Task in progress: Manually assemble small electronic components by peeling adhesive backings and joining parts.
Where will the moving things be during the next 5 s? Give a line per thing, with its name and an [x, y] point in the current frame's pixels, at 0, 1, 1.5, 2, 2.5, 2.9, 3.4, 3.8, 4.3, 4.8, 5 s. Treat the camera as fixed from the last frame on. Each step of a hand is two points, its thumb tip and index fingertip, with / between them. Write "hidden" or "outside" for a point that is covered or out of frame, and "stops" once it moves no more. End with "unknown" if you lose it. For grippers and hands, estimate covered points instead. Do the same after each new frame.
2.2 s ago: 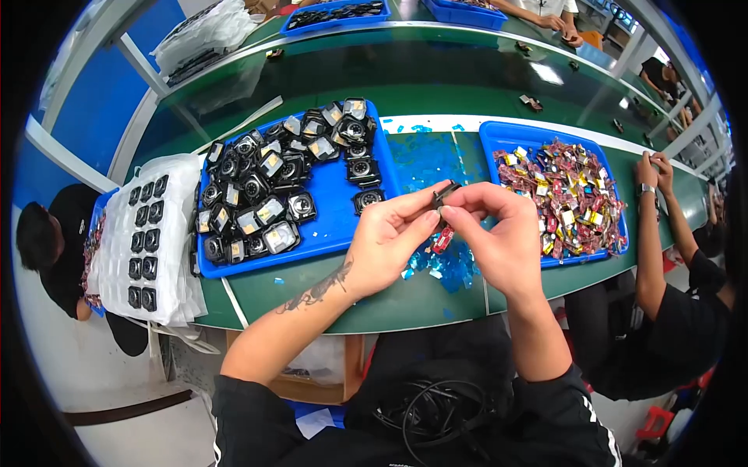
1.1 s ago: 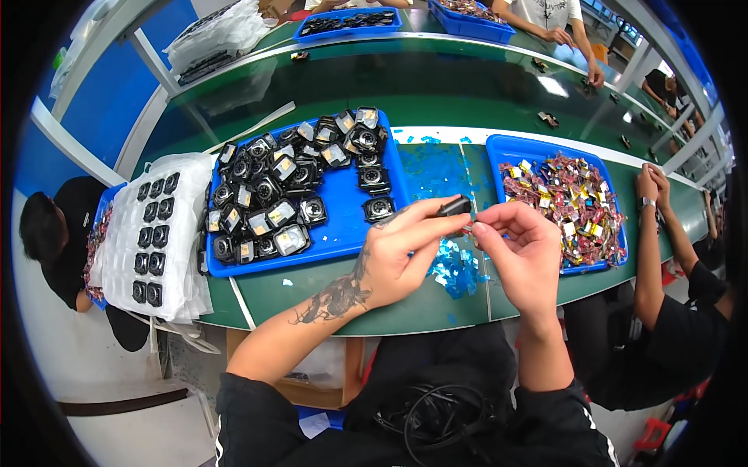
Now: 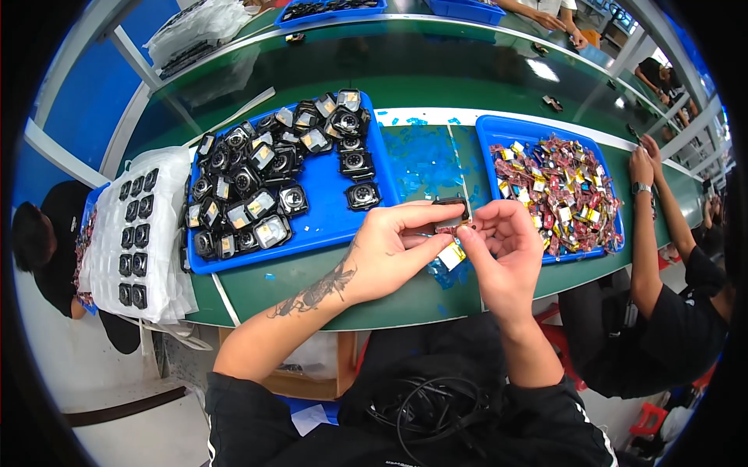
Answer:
black watch housing: [451, 209] [428, 69] [456, 79] stops
red circuit board with battery: [451, 236] [421, 67] [449, 74] stops
black watch housing: [293, 200] [293, 200] [309, 195] [375, 166] [401, 193] [410, 190] [408, 200] [418, 210] [423, 218] [407, 191] [415, 197]
red circuit board with battery: hidden hidden hidden hidden [537, 160] [450, 233] [445, 221] [454, 233] [454, 238] [447, 216] [448, 223]
left hand: [444, 239]/[458, 213] [305, 221]/[307, 179] [305, 204]/[311, 181] [361, 161]/[371, 169] [411, 199]/[415, 167] [442, 228]/[455, 200] [442, 237]/[440, 231] [441, 240]/[439, 228] [441, 242]/[440, 231] [435, 224]/[441, 209] [428, 213]/[425, 159]
right hand: [461, 232]/[476, 215] [439, 92]/[447, 78] [469, 83]/[476, 74] [520, 165]/[521, 156] [540, 157]/[533, 152] [464, 217]/[456, 216] [455, 214]/[452, 213] [454, 219]/[450, 230] [450, 216]/[450, 225] [460, 211]/[455, 200] [461, 222]/[456, 211]

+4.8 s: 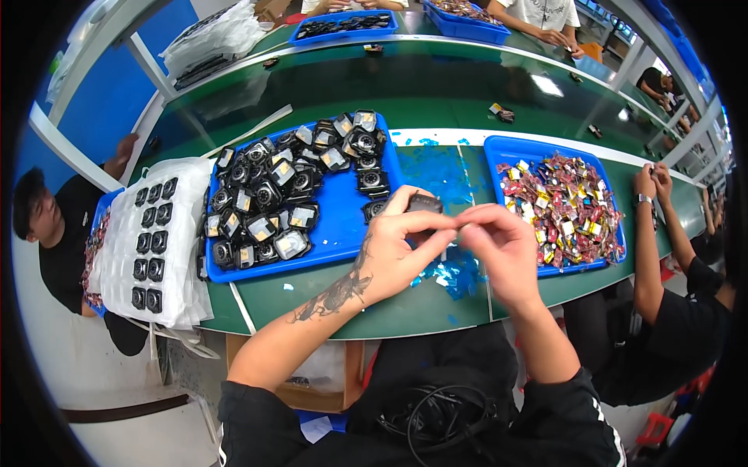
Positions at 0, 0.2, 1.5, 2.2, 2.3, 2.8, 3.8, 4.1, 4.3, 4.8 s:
black watch housing: [424, 208] [432, 213] [461, 217] [463, 218] [466, 220] [456, 207] [459, 220] [465, 237] [464, 250] [465, 246]
red circuit board with battery: [458, 231] [459, 238] [455, 238] [456, 244] [457, 247] [448, 238] [466, 247] [475, 266] [474, 247] [472, 240]
left hand: [447, 238]/[453, 224] [441, 228]/[438, 178] [446, 237]/[456, 213] [449, 240]/[461, 210] [448, 242]/[462, 214] [443, 220]/[451, 199] [447, 246]/[463, 222] [455, 263]/[464, 245] [460, 255]/[466, 254] [460, 257]/[467, 246]
right hand: [470, 227]/[465, 216] [471, 237]/[466, 226] [464, 231]/[469, 226] [464, 235]/[473, 235] [464, 238]/[480, 241] [452, 251]/[477, 227] [485, 259]/[484, 241] [492, 252]/[494, 238] [489, 255]/[491, 240] [476, 254]/[490, 224]

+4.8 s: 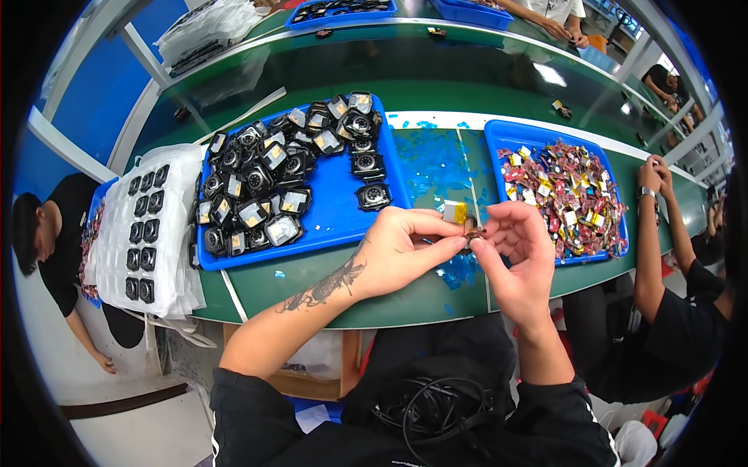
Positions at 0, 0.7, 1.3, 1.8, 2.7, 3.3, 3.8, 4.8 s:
black watch housing: [463, 233] [461, 222] [444, 194] [448, 96] [493, 91] stops
red circuit board with battery: [470, 228] [471, 224] [439, 194] [443, 94] [490, 85] stops
black watch housing: hidden hidden hidden [307, 199] [412, 196] [414, 193] [420, 197] [421, 193]
red circuit board with battery: hidden hidden hidden hidden hidden hidden [524, 195] [466, 229]
left hand: [458, 245]/[466, 234] [457, 239]/[470, 205] [429, 210]/[425, 171] [303, 214]/[294, 198] [410, 181]/[419, 174] [419, 189]/[423, 173] [424, 197]/[428, 174] [449, 226]/[450, 215]
right hand: [475, 243]/[490, 210] [476, 232]/[497, 215] [471, 193]/[475, 156] [451, 100]/[464, 85] [471, 207]/[477, 207] [522, 190]/[527, 185] [519, 205]/[523, 191] [480, 237]/[469, 237]

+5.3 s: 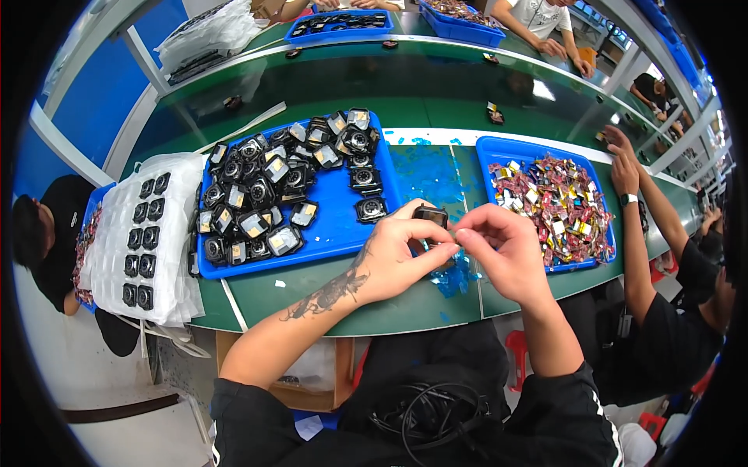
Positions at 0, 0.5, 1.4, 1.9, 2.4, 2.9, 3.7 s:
black watch housing: [430, 221] [425, 221] [423, 207] [432, 207] [439, 209] stops
red circuit board with battery: [455, 237] [452, 234] [458, 229] [442, 230] [441, 232] [438, 234] [443, 237]
left hand: [450, 252]/[450, 245] [450, 248]/[448, 243] [443, 229]/[453, 213] [432, 223]/[436, 177] [434, 226]/[440, 177] [439, 226]/[447, 187] [441, 231]/[451, 194]
right hand: [462, 235]/[459, 227] [458, 234]/[464, 227] [484, 229]/[484, 220] [452, 234]/[449, 222] [455, 218]/[452, 205] stops

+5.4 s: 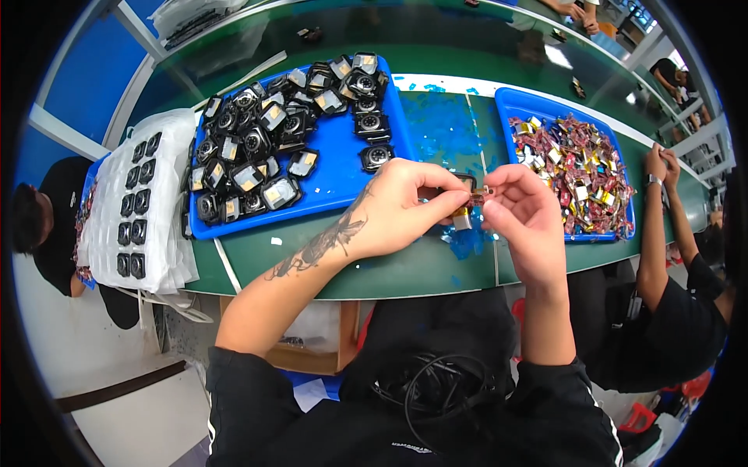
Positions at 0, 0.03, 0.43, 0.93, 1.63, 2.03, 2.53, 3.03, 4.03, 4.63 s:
black watch housing: [463, 184] [463, 183] [467, 174] [465, 178] [449, 50] [473, 42] stops
red circuit board with battery: [473, 202] [472, 201] [471, 197] [468, 198] [441, 49] [467, 39] stops
black watch housing: hidden hidden hidden hidden hidden [339, 154] [402, 147] [403, 150] [430, 162] [434, 155]
red circuit board with battery: hidden hidden hidden hidden hidden hidden hidden [512, 164] [474, 182] [450, 198]
left hand: [460, 200]/[464, 200] [460, 200]/[465, 199] [461, 201]/[478, 172] [462, 198]/[480, 164] [312, 177]/[305, 145] [330, 166]/[326, 137] [416, 145]/[419, 147] [449, 187]/[463, 148] [459, 197]/[463, 179] [450, 177]/[459, 172]
right hand: [485, 195]/[487, 187] [484, 197]/[488, 186] [479, 194]/[498, 178] [477, 194]/[497, 172] [443, 71]/[462, 59] [498, 53]/[502, 53] [536, 151]/[540, 146] [525, 160]/[518, 160] [476, 187]/[479, 193] [474, 181]/[468, 167]

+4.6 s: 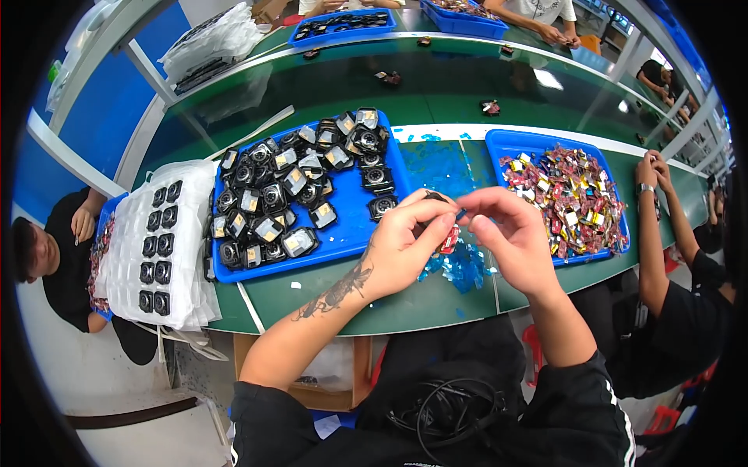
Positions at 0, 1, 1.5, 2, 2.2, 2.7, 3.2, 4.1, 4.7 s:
black watch housing: [434, 202] [442, 216] [446, 220] [451, 224] [450, 230] [427, 203] [458, 209] [464, 209] [458, 220]
red circuit board with battery: [450, 239] [465, 243] [471, 256] [464, 264] [462, 271] [497, 249] [457, 228] [474, 239] [476, 249]
left hand: [449, 220]/[457, 216] [453, 239]/[456, 232] [462, 247]/[467, 248] [461, 250]/[466, 254] [463, 256]/[467, 261] [430, 210]/[432, 176] [451, 230]/[462, 190] [453, 227]/[463, 184] [455, 246]/[473, 229]
right hand: [470, 223]/[464, 211] [478, 224]/[480, 218] [478, 228]/[471, 211] [475, 236]/[466, 222] [475, 250]/[467, 235] [494, 228]/[487, 215] [464, 222]/[465, 216] [476, 218]/[488, 206] [487, 243]/[484, 233]

